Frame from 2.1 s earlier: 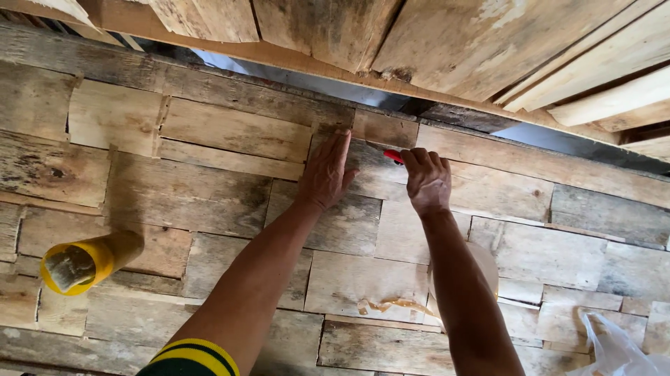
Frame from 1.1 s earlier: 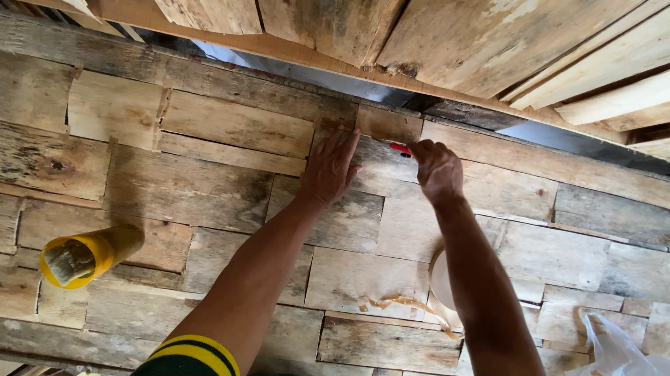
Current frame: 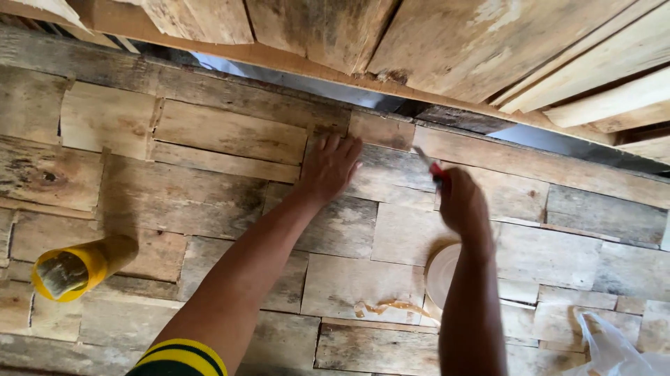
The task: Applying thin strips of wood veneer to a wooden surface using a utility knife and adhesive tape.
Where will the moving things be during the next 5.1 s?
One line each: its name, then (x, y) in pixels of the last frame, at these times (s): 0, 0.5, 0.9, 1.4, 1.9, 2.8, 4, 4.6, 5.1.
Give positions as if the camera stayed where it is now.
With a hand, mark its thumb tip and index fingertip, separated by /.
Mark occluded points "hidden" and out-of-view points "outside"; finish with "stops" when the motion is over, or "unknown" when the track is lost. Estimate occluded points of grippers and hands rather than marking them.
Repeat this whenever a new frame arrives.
red utility knife: (435, 172) (410, 295) (399, 332) outside outside outside outside outside outside
strip of brown paper tape: (396, 305) (396, 305) (396, 305) (396, 305) (396, 305) (424, 310) (422, 336) (425, 338) (441, 347)
left hand: (360, 165)/(358, 140) (365, 155)/(365, 140) (374, 157)/(370, 128) (335, 239)/(336, 223) (264, 357)/(260, 359) (409, 303)/(409, 301) (419, 330)/(410, 330) (424, 322)/(419, 322) (446, 337)/(442, 336)
right hand: (441, 181)/(441, 178) (406, 305)/(410, 287) (392, 341)/(400, 317) (379, 369)/(377, 355) (379, 370)/(377, 358) outside (449, 357)/(434, 341) (465, 372)/(467, 359) (465, 363)/(477, 344)

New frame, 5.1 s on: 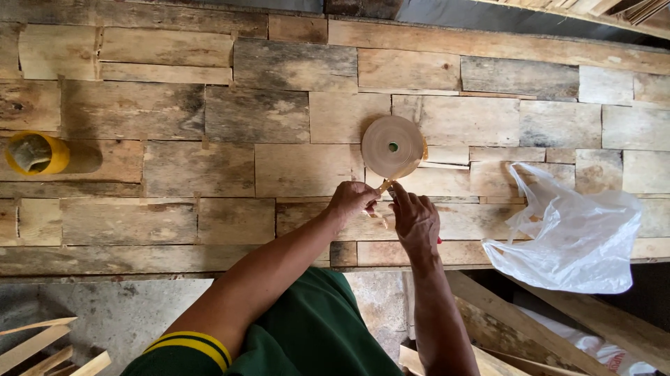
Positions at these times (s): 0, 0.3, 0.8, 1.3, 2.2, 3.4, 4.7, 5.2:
red utility knife: (415, 215) (404, 198) (418, 191) (423, 189) (445, 194) (423, 239) stops
strip of brown paper tape: (375, 204) (387, 188) (409, 176) (408, 179) (353, 182) (152, 273) (70, 317) (65, 310)
left hand: (378, 195)/(378, 198) (388, 193)/(386, 192) (409, 183)/(415, 174) (410, 183)/(404, 185) (353, 192)/(351, 191) (131, 294)/(141, 294) (8, 351)/outside outside
right hand: (390, 204)/(395, 182) (396, 201)/(399, 181) (412, 192)/(416, 175) (416, 189)/(428, 182) (437, 193)/(449, 192) (177, 275)/(179, 272) (106, 292)/(127, 288) (140, 279)/(158, 278)

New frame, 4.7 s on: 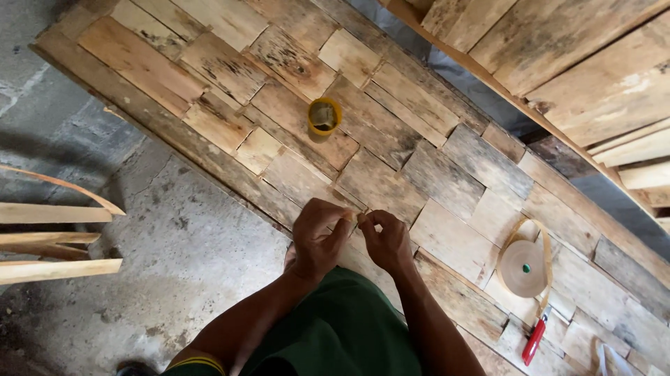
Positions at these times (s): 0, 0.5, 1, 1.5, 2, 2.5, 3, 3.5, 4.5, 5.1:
strip of brown paper tape: (355, 217) (351, 210) (319, 192) (357, 207) (371, 209) (367, 222) (333, 174) (323, 126) (336, 136) (323, 111)
left hand: (349, 215)/(347, 212) (327, 200)/(322, 200) (298, 179)/(295, 179) (358, 200)/(357, 190) (343, 195)/(349, 184) (365, 215)/(365, 205) (312, 148)/(313, 156) (286, 96)/(265, 72) (320, 110)/(290, 104) (308, 114)/(292, 99)
right hand: (362, 216)/(362, 222) (377, 223)/(376, 230) (399, 229)/(401, 238) (360, 214)/(356, 211) (380, 222)/(371, 226) (386, 224)/(362, 222) (344, 179)/(341, 180) (325, 114)/(325, 123) (339, 133)/(341, 143) (330, 104)/(326, 108)

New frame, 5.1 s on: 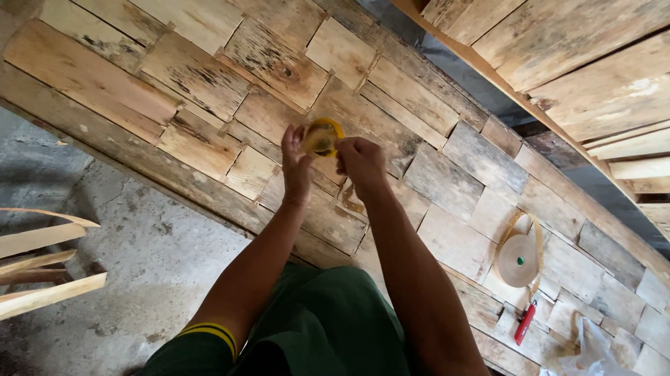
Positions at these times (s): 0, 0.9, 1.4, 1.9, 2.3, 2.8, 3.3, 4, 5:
strip of brown paper tape: (334, 149) (352, 172) (341, 146) (325, 142) (327, 142) (329, 132) (328, 129) (293, 165) (241, 271)
left hand: (314, 148)/(291, 125) (322, 135)/(294, 125) (345, 185)/(312, 110) (312, 140)/(313, 138) (315, 144)/(314, 148) (314, 140)/(314, 148) (309, 144)/(309, 153) (271, 184)/(272, 192) (240, 276)/(235, 275)
right hand: (342, 142)/(336, 145) (365, 179)/(368, 185) (355, 141)/(356, 148) (339, 137)/(343, 136) (341, 134)/(344, 131) (355, 119)/(353, 104) (320, 160)/(317, 137) (317, 159)/(315, 132) (296, 199)/(288, 176)

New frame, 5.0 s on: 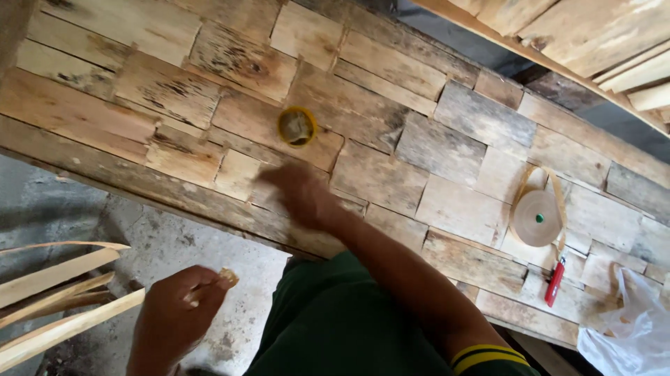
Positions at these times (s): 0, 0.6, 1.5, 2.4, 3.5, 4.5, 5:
strip of brown paper tape: (225, 278) (336, 257) (373, 286) (334, 298) (374, 329) (414, 256) (405, 222)
left hand: (223, 283)/(220, 282) (315, 272)/(308, 276) (378, 319)/(374, 324) (323, 345)/(314, 344) outside/(312, 361) (414, 257)/(403, 259) (400, 223)/(395, 226)
right hand: (274, 197)/(261, 176) (374, 241)/(358, 241) (405, 236)/(373, 248) (382, 256)/(376, 246) (369, 367)/(366, 369) (425, 255)/(425, 254) (417, 219)/(422, 210)

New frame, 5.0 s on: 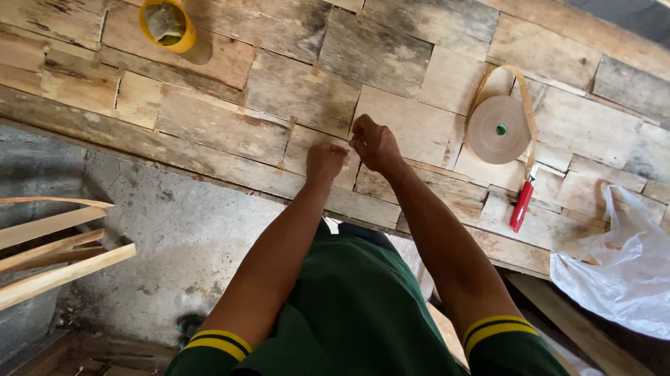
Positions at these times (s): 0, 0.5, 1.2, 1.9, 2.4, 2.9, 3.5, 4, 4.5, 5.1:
red utility knife: (521, 205) (521, 205) (521, 205) (521, 205) (521, 205) (515, 198) (448, 161) (377, 149) (373, 147) (382, 146)
strip of brown paper tape: (349, 148) (347, 140) (348, 142) (346, 142) (345, 147) (338, 141) (339, 144) (335, 145) stops
left hand: (351, 152)/(347, 156) (347, 142)/(344, 150) (344, 141)/(333, 150) (344, 142)/(332, 155) (353, 139)/(342, 151) (354, 143)/(346, 153) (338, 151)/(336, 155) (334, 151)/(333, 152) (334, 149)/(334, 148) (334, 145)/(332, 146)
right hand: (351, 140)/(357, 128) (352, 132)/(356, 122) (355, 133)/(366, 121) (346, 141)/(365, 121) (367, 149)/(373, 131) (504, 192)/(523, 196) (446, 170)/(447, 154) (378, 155)/(378, 147) (373, 152)/(373, 143) (384, 152)/(382, 144)

